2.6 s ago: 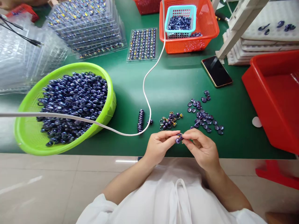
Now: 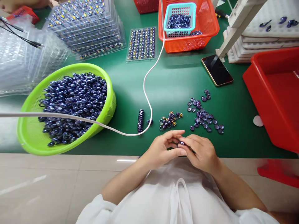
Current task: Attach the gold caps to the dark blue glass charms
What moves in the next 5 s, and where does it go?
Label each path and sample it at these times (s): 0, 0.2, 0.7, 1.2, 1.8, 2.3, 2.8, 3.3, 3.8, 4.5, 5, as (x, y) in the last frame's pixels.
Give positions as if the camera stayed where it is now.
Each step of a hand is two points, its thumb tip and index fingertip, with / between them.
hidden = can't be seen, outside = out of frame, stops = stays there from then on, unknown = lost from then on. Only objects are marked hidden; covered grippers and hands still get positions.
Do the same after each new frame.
dark blue ring charm: (182, 144) (181, 145) (167, 147) hidden hidden hidden hidden hidden hidden hidden hidden
dark blue charm with gold insert: hidden hidden hidden hidden (179, 124) (182, 126) (182, 137) (181, 141) (177, 143) (179, 141) (176, 138)
dark blue charm shell: hidden hidden hidden hidden hidden hidden hidden hidden (150, 121) (153, 122) (170, 133)
left hand: (187, 152)/(185, 134) (188, 153)/(187, 141) (174, 155)/(173, 139) unknown
right hand: (184, 146)/(178, 142) (183, 148)/(177, 144) (175, 149)/(165, 143) (182, 118)/(178, 115) (191, 124)/(185, 120) (184, 128)/(181, 128) (186, 139)/(186, 135) (182, 143)/(177, 138) (182, 144)/(179, 144) (183, 142)/(181, 144) (181, 138)/(179, 140)

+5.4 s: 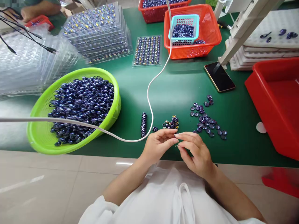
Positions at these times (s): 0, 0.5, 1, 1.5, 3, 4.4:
left hand: (178, 140)/(177, 133) (180, 143)/(183, 139) (178, 144)/(185, 140) (178, 138)/(178, 135) (183, 142)/(182, 139) (182, 137)/(181, 135)
right hand: (182, 148)/(178, 148) (184, 141)/(184, 144) (181, 140)/(183, 143) (184, 139)/(183, 139) (187, 147)/(179, 145) (187, 144)/(182, 142)

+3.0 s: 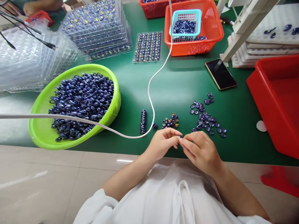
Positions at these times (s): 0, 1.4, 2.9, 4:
right hand: (185, 144)/(178, 142) (186, 142)/(181, 139) (187, 142)/(185, 141) (187, 140)/(185, 141)

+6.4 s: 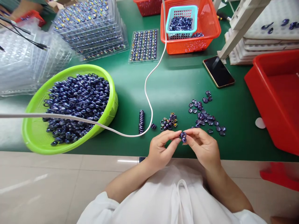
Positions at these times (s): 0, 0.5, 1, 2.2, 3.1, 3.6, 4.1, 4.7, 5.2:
dark blue charm with gold insert: (183, 137) (183, 141) (180, 142) (180, 146) (180, 148) (161, 150) hidden hidden hidden
left hand: (179, 140)/(184, 134) (179, 140)/(185, 137) (178, 140)/(182, 138) (181, 140)/(179, 143) (188, 156)/(188, 143) (166, 158)/(166, 141) (79, 113)/(58, 102) (125, 133)/(123, 125) (178, 139)/(182, 123)
right hand: (184, 137)/(183, 134) (182, 139)/(180, 135) (181, 140)/(177, 134) (182, 144)/(179, 141) (180, 152)/(178, 150) (167, 154)/(161, 146) (179, 124)/(167, 118) (190, 132)/(185, 130) (189, 136)/(188, 134)

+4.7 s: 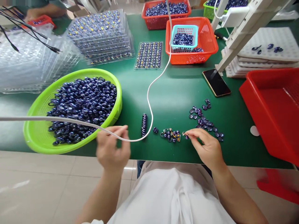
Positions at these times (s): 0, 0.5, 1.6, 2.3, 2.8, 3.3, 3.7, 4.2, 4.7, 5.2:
dark blue charm with gold insert: (185, 135) (186, 141) (182, 143) (182, 149) (184, 146) (223, 150) (185, 152) (179, 148) (182, 149) (184, 143)
dark blue charm shell: hidden hidden hidden (156, 129) (156, 130) (161, 133) (166, 136) (174, 141) (181, 137) (183, 142)
left hand: (129, 135)/(129, 128) (180, 143)/(184, 128) (179, 137)/(177, 137) (183, 150)/(179, 147) (156, 131)/(158, 127) (156, 129)/(158, 129) (165, 135)/(167, 135) (176, 144)/(173, 140) (182, 142)/(182, 135) (181, 145)/(187, 140)
right hand: (191, 137)/(186, 135) (190, 140)/(189, 138) (180, 142)/(176, 138) (186, 149)/(183, 147) (188, 147)/(186, 150) (223, 154)/(227, 153) (188, 154)/(186, 154) (184, 151)/(182, 150) (186, 154)/(182, 153) (188, 144)/(187, 146)

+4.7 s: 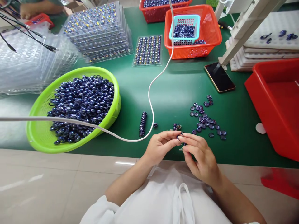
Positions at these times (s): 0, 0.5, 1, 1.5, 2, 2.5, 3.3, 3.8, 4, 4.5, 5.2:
dark blue charm with gold insert: (182, 148) (183, 142) (183, 143) (186, 141) (183, 148) (188, 144) (180, 144) stops
dark blue charm shell: (180, 136) (182, 141) (182, 142) (182, 141) (179, 138) (180, 139) (179, 144) (179, 144) (179, 144) (179, 140) (178, 141)
left hand: (181, 141)/(182, 134) (181, 144)/(187, 139) (181, 144)/(184, 140) (181, 144)/(183, 139) (179, 141)/(179, 137) (180, 142)/(180, 138) (179, 147)/(183, 143) (179, 147)/(183, 142) (179, 146)/(185, 141) (180, 142)/(180, 137) (180, 142)/(181, 140)
right hand: (186, 153)/(181, 152) (188, 143)/(187, 145) (186, 143)/(187, 145) (188, 142)/(188, 143) (186, 151)/(185, 151) (189, 146)/(190, 145) (183, 144)/(183, 148) (182, 144)/(184, 148) (182, 143)/(184, 146) (184, 142)/(183, 141) (183, 148)/(182, 146)

